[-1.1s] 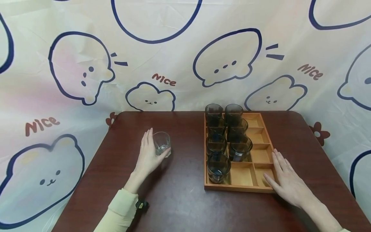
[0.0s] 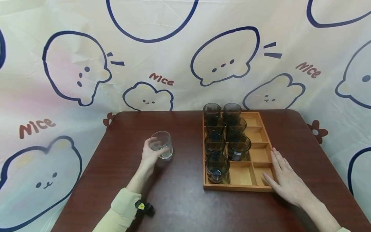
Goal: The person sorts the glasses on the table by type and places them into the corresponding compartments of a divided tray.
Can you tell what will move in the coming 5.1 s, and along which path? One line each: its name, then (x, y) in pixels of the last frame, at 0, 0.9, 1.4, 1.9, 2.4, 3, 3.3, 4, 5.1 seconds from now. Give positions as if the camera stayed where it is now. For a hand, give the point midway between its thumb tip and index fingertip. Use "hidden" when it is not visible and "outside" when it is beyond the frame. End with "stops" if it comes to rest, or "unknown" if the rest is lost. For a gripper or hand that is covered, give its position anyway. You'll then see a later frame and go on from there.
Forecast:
clear drinking glass: (162, 146) (186, 141) (202, 132) (228, 124) (249, 114) (252, 110) (251, 112) (256, 115) (256, 115)
left hand: (159, 143) (184, 139) (200, 127) (227, 117) (245, 108) (247, 104) (246, 107) (252, 112) (250, 114)

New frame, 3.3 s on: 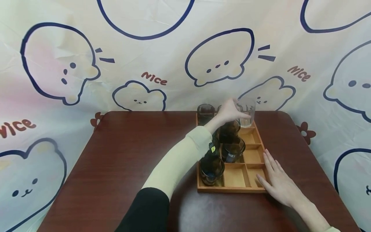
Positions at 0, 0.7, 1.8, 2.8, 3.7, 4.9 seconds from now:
left hand: (240, 108) (246, 114) (243, 115) (240, 116) (240, 116) (248, 115)
right hand: (256, 163) (256, 163) (256, 163) (256, 163) (256, 163) (257, 152)

